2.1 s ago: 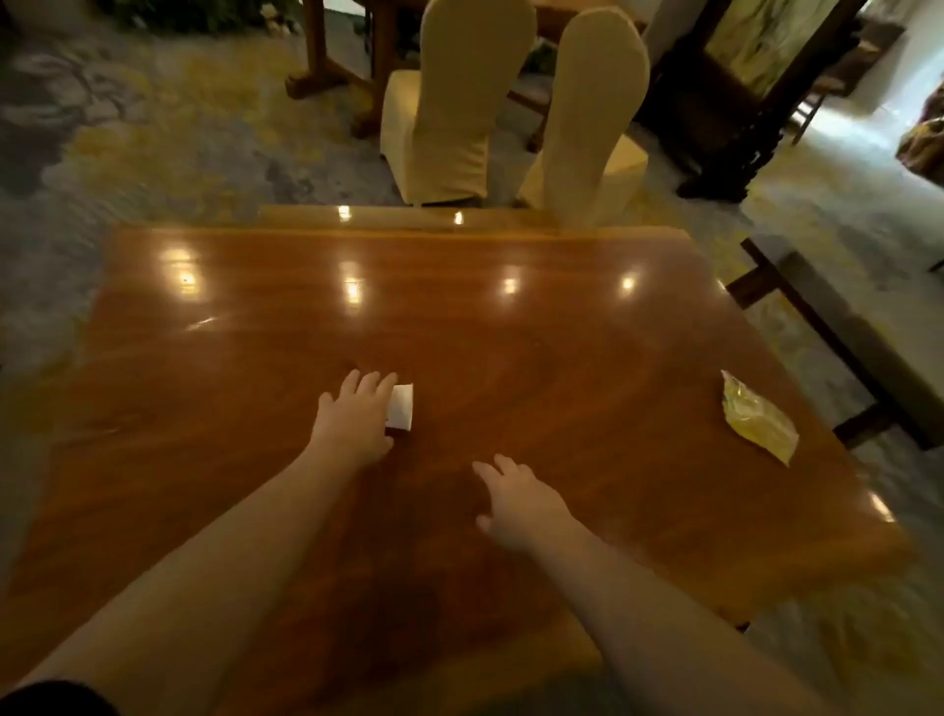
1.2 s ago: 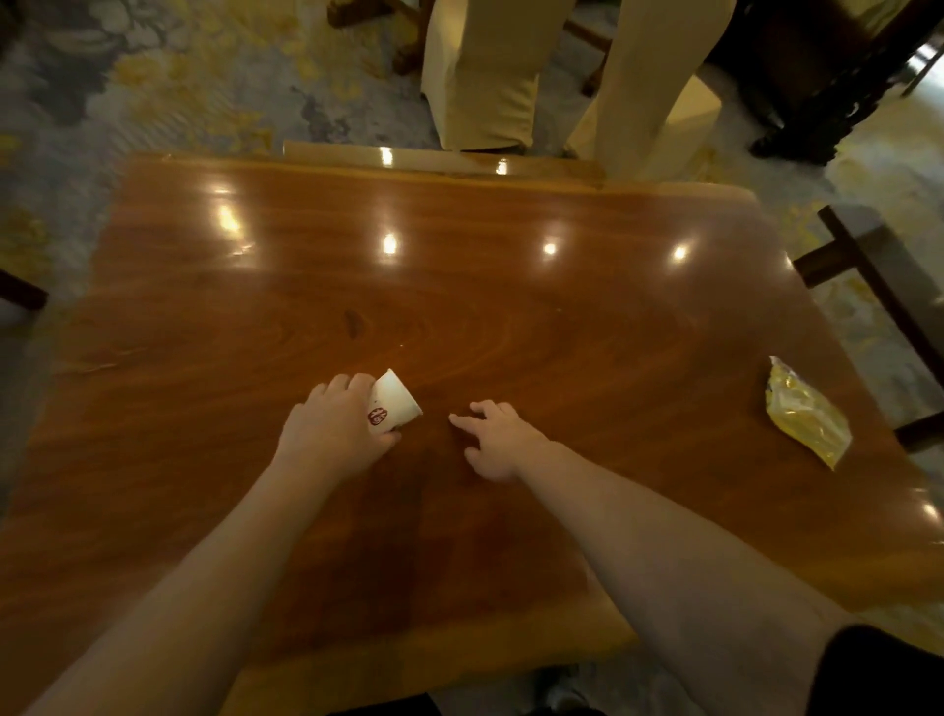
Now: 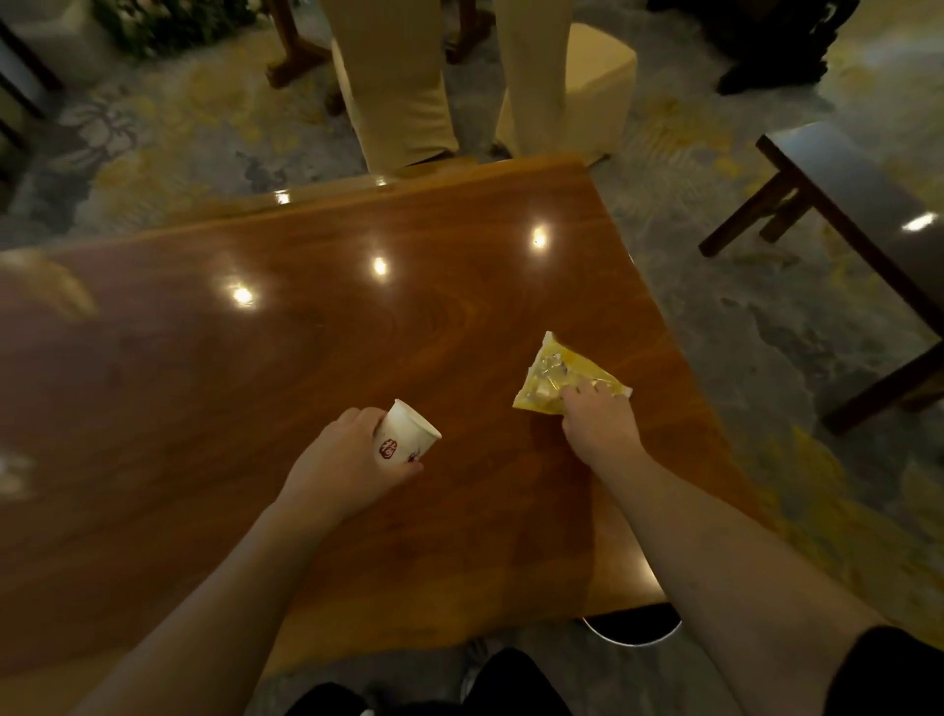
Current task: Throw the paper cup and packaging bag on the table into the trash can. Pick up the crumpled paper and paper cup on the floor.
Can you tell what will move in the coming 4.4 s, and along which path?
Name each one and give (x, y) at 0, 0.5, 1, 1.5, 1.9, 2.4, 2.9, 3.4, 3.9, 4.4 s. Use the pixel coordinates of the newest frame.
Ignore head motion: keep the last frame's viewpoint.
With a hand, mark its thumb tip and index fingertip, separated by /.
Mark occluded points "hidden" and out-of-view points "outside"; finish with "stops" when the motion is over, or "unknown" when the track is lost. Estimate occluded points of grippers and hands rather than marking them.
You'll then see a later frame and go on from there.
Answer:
white paper cup with red print: (403, 437) (355, 545) outside outside (663, 686) (624, 608) (620, 610) hidden hidden hidden
yellow plastic packaging bag: (565, 379) (528, 463) (541, 660) (691, 652) (708, 636) (656, 593) (614, 578) (614, 578) hidden hidden
left hand: (422, 464)/(388, 414) (377, 582)/(342, 509) outside outside outside/(633, 666) (641, 624)/(605, 605) (620, 615)/(596, 604) outside outside outside
right hand: (573, 410)/(569, 398) (540, 510)/(530, 501) outside outside outside/(774, 708) (701, 645)/(696, 632) (678, 637)/(672, 619) outside outside outside

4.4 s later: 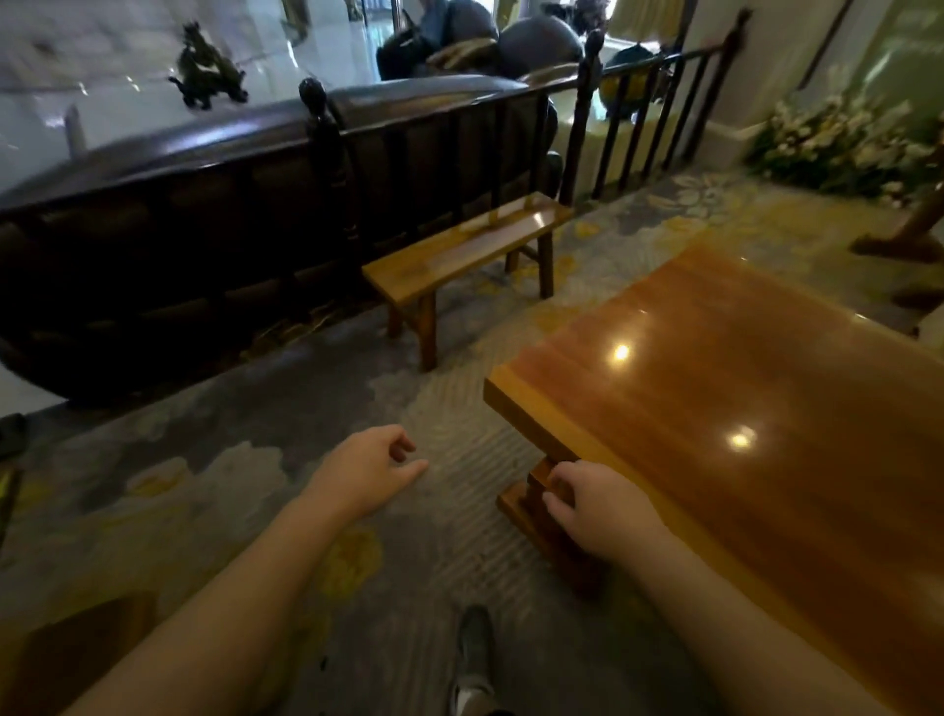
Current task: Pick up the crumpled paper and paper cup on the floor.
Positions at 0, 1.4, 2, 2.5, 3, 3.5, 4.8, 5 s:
crumpled white paper: hidden (615, 322) (615, 322) (615, 322) (617, 318) (618, 313) (817, 237) (834, 261)
left hand: (428, 463)/(415, 453) (550, 193)/(550, 194) (621, 192)/(617, 196) (637, 247)/(634, 250) (624, 319)/(625, 318) (618, 313)/(619, 314) (816, 241)/(816, 237) (835, 264)/(833, 261)
right hand: (538, 500)/(545, 501) (572, 203)/(576, 209) (644, 197)/(646, 205) (651, 256)/(650, 263) (631, 336)/(637, 337) (622, 351)/(630, 347) (821, 263)/(823, 272) (831, 292)/(836, 301)

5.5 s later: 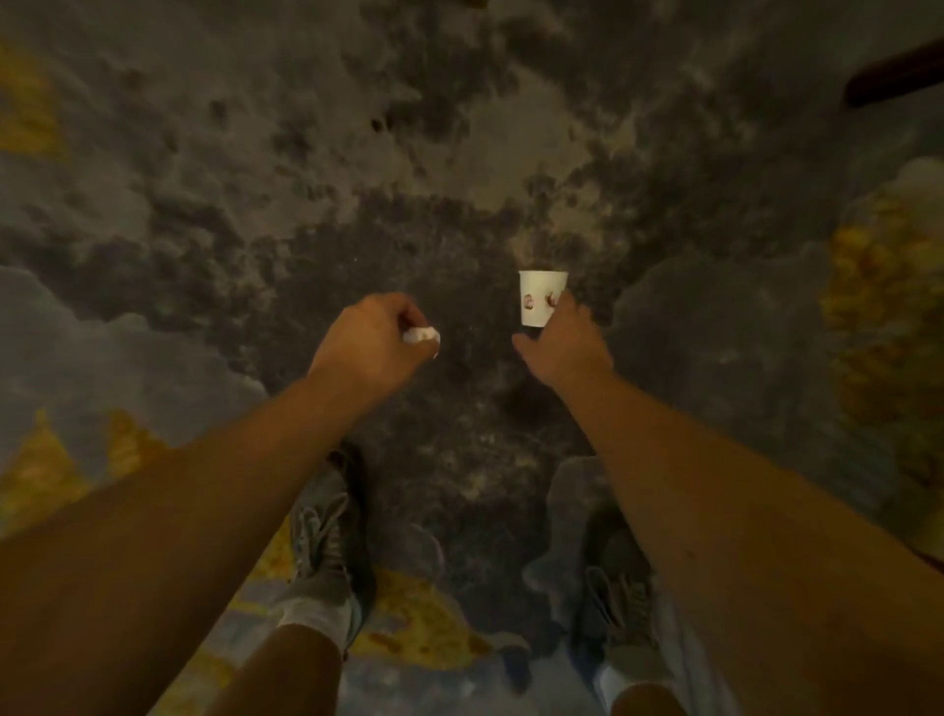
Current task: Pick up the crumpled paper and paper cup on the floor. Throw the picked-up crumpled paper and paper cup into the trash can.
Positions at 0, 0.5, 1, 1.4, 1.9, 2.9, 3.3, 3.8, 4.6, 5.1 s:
crumpled white paper: (422, 338) (402, 330) hidden hidden hidden hidden hidden hidden hidden hidden
white paper cup with red print: (541, 298) (507, 305) hidden hidden hidden hidden hidden hidden hidden hidden
left hand: (440, 337)/(421, 340) (417, 328)/(403, 326) unknown
right hand: (516, 333)/(567, 295) (483, 331)/(524, 315) unknown

